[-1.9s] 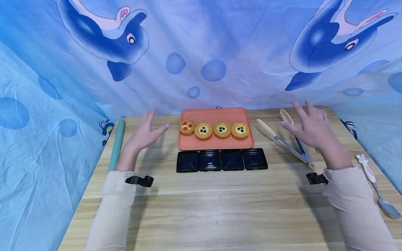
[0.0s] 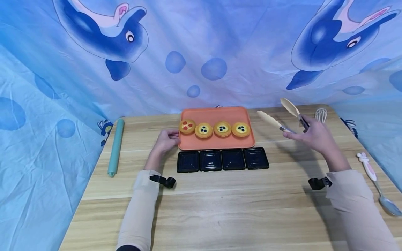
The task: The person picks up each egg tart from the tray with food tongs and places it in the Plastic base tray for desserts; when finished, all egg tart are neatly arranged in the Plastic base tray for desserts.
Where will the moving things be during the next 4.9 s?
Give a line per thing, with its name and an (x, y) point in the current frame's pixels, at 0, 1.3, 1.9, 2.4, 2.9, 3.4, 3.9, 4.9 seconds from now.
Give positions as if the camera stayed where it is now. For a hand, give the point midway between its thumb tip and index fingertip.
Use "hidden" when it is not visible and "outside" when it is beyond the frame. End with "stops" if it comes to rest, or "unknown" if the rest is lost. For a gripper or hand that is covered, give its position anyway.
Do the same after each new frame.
food tongs with cream tips: (292, 124) (264, 134) (268, 133) (285, 147) (286, 157) (286, 158) (287, 155) (250, 127)
egg tart with blueberries: (241, 130) (241, 129) (245, 129) (256, 143) (257, 154) stops
right hand: (290, 129) (263, 135) (269, 134) (285, 149) (287, 160) (287, 162) (289, 157) (248, 127)

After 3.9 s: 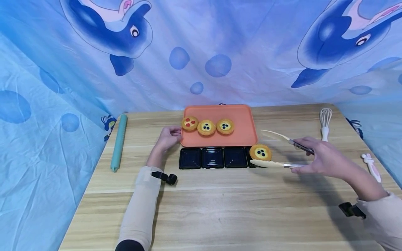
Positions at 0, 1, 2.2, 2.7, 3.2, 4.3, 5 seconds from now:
food tongs with cream tips: (290, 153) (253, 125) (250, 125) (258, 127) (262, 139) (260, 150) (258, 135)
egg tart with blueberries: (225, 126) (225, 126) (225, 124) (231, 127) (233, 141) (234, 155) (234, 156)
right hand: (292, 156) (251, 125) (246, 126) (255, 127) (261, 141) (260, 153) (257, 136)

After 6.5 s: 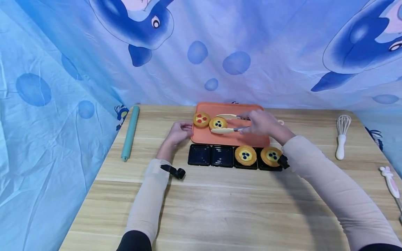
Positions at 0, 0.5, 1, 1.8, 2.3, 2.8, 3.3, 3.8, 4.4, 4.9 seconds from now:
food tongs with cream tips: (239, 123) (241, 122) (247, 131) (247, 148) (246, 150) (244, 135) (233, 113) (222, 119) (223, 118) (229, 120)
egg tart with blueberries: (218, 124) (220, 123) (223, 133) (223, 152) stops
right hand: (236, 125) (239, 124) (244, 133) (245, 151) (244, 151) (243, 137) (230, 114) (218, 120) (219, 119) (225, 122)

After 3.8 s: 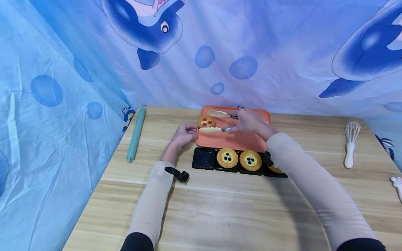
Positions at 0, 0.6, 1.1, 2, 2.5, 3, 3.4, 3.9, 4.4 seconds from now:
food tongs with cream tips: (227, 123) (228, 122) (234, 124) (230, 149) (227, 152) (227, 152) (240, 149) (301, 142) (311, 147)
egg tart with red fruit: (207, 123) (208, 122) (212, 124) (204, 151) (203, 155) stops
right hand: (223, 123) (224, 123) (231, 126) (227, 151) (224, 154) (225, 155) (238, 151) (299, 143) (311, 148)

